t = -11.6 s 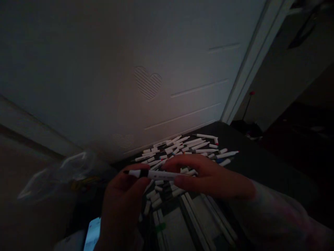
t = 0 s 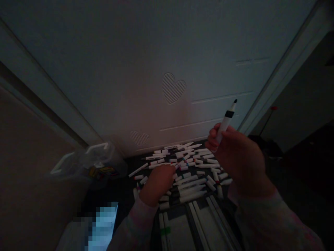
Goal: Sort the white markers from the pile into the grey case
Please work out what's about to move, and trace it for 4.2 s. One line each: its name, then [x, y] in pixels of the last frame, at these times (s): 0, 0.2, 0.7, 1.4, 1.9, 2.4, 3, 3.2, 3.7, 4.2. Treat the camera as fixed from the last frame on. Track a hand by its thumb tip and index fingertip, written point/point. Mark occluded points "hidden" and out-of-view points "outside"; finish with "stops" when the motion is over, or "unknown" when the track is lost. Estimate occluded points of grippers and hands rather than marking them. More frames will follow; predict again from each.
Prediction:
white marker with black band: [224, 125] [218, 129] [208, 138] [150, 141] [133, 143] [134, 143] [137, 144] [141, 144] [128, 143] [130, 153]
left hand: [172, 176]/[174, 177] [169, 176]/[172, 178] [175, 170]/[173, 171] [157, 152]/[156, 147] [147, 154]/[141, 152] [147, 153]/[143, 150] [150, 154]/[147, 151] [152, 154]/[150, 152] [142, 153]/[139, 149] [138, 154]/[139, 158]
right hand: [221, 133]/[218, 129] [213, 135]/[208, 132] [202, 136]/[196, 136] [180, 151]/[177, 152] [183, 169]/[182, 169] [182, 166]/[182, 167] [191, 147]/[187, 148] [188, 149]/[184, 151] [182, 167]/[180, 165] [183, 161]/[183, 158]

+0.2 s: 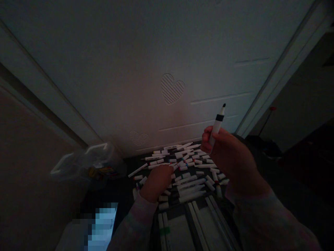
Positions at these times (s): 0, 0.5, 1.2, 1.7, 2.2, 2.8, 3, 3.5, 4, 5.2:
white marker with black band: [217, 129] [206, 138] [149, 141] [132, 143] [134, 143] [136, 144] [140, 144] [127, 144] [130, 153] [148, 153]
left hand: [169, 176]/[172, 178] [174, 170]/[173, 171] [156, 152]/[155, 147] [146, 154]/[140, 152] [147, 153]/[142, 150] [149, 154]/[146, 152] [151, 154]/[149, 152] [141, 153]/[138, 150] [137, 154]/[139, 159] [157, 159]/[156, 159]
right hand: [212, 134]/[206, 131] [201, 136]/[195, 136] [180, 151]/[176, 152] [182, 169]/[181, 168] [182, 166]/[182, 167] [190, 146]/[186, 148] [187, 149]/[183, 151] [182, 167]/[179, 165] [183, 160]/[182, 158] [186, 154]/[185, 152]

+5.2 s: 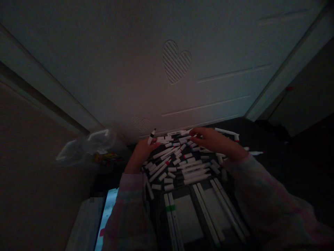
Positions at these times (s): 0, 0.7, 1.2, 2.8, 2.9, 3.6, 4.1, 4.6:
white marker with black band: [151, 139] [145, 137] [144, 137] [150, 137] stops
left hand: [161, 145]/[159, 144] [159, 134]/[163, 134] [150, 143]/[150, 143] [156, 138]/[155, 143] stops
right hand: [191, 139]/[189, 137] [190, 138]/[187, 137] [198, 132]/[195, 131] [204, 142]/[202, 141] [204, 143]/[202, 141] [205, 144]/[204, 142] stops

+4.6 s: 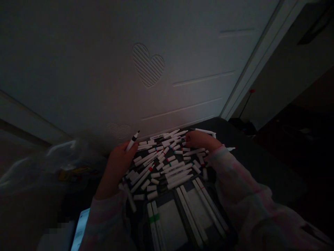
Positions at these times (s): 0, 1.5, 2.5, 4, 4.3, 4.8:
white marker with black band: [131, 144] [131, 144] [149, 162] [121, 151] [120, 150] [115, 151]
left hand: [137, 144]/[137, 149] [137, 145]/[137, 151] [158, 151]/[149, 168] [136, 146]/[133, 160] [134, 146]/[129, 164] [133, 147]/[130, 162]
right hand: [187, 144]/[188, 144] [182, 147]/[182, 146] [177, 163]/[175, 156] [222, 126]/[218, 125] [214, 154]/[211, 152] [210, 157]/[207, 158]

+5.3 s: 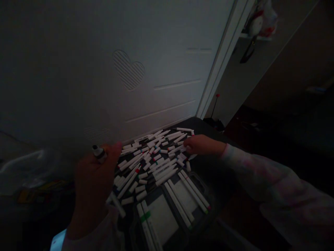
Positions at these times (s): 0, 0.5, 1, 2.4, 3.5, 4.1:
white marker with black band: [100, 154] [162, 159] [163, 161] [157, 158] stops
white cap with yellow end: hidden [188, 139] [195, 141] hidden hidden hidden
left hand: [119, 148]/[114, 165] [166, 155]/[161, 167] [167, 156]/[161, 167] [162, 153]/[156, 166] stops
right hand: [188, 151]/[187, 150] [190, 138]/[186, 140] [197, 140]/[192, 140] [193, 136]/[190, 138] [181, 157]/[185, 157] [187, 139]/[184, 137]

